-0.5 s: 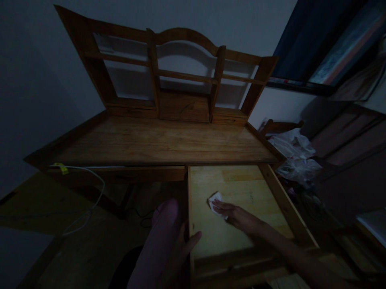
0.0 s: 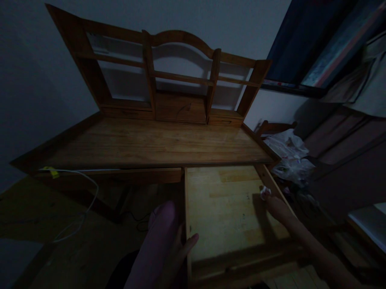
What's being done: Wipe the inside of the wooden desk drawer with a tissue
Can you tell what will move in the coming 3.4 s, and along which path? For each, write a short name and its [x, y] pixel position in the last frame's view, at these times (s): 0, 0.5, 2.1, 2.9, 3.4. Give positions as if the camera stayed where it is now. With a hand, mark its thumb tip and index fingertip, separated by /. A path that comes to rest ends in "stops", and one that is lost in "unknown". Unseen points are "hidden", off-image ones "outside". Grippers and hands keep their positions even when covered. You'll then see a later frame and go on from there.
white tissue: [265, 193] [229, 192] [266, 194] [209, 190] hidden
left hand: [197, 232]/[192, 218] [202, 233]/[190, 209] [195, 234]/[183, 212] [196, 234]/[197, 223] [197, 234]/[188, 213]
right hand: [271, 204]/[261, 197] [226, 207]/[219, 194] [263, 202]/[261, 202] [215, 210]/[204, 193] unknown

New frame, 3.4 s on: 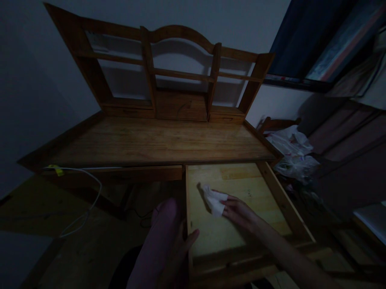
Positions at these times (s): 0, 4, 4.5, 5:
white tissue: hidden [283, 232] [282, 237] [271, 243]

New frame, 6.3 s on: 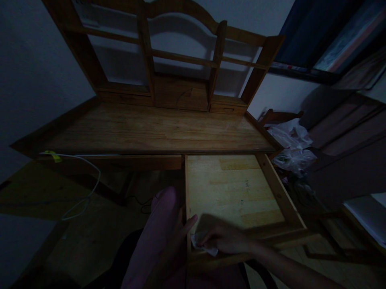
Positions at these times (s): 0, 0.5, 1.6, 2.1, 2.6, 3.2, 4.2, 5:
white tissue: [202, 244] [206, 250] [195, 246] [228, 212] [203, 231] [215, 244] [234, 239] [238, 228]
right hand: [209, 250]/[199, 252] [206, 249]/[200, 249] [196, 247]/[191, 244] [228, 205]/[231, 207] [208, 231]/[204, 230] [217, 252]/[212, 243] [238, 241]/[229, 244] [241, 231]/[231, 227]

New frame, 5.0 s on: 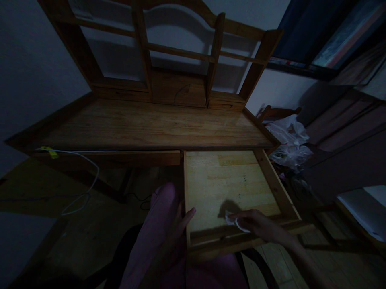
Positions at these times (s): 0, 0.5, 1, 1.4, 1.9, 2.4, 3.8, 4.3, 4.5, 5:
white tissue: [235, 220] [241, 194] [224, 193] [226, 231] [233, 193] [235, 224] [202, 189] [198, 155] [193, 158] [196, 186]
right hand: [238, 223]/[229, 219] [245, 193]/[240, 191] [231, 199]/[226, 196] [235, 241]/[227, 231] [240, 197]/[237, 198] [237, 223]/[237, 226] [213, 198]/[199, 189] [204, 160]/[198, 152] [194, 165]/[187, 157] [198, 195]/[188, 190]

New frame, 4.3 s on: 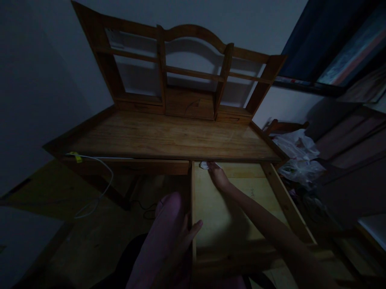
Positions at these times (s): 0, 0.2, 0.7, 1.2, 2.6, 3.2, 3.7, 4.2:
white tissue: [206, 165] [200, 168] [203, 197] [221, 245] hidden [212, 178] [198, 173] [200, 206]
left hand: [200, 219]/[196, 203] [199, 219]/[196, 203] [199, 219]/[199, 209] [200, 222]/[197, 208] [200, 224]/[198, 210] [200, 219]/[197, 205] [199, 218]/[200, 209] [199, 219]/[200, 212]
right hand: [211, 170]/[206, 162] [201, 176]/[195, 167] [205, 207]/[194, 201] [236, 248]/[220, 252] unknown

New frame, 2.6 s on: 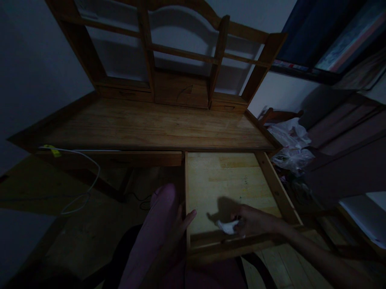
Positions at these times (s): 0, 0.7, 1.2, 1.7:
white tissue: hidden [206, 168] [191, 164] [194, 197]

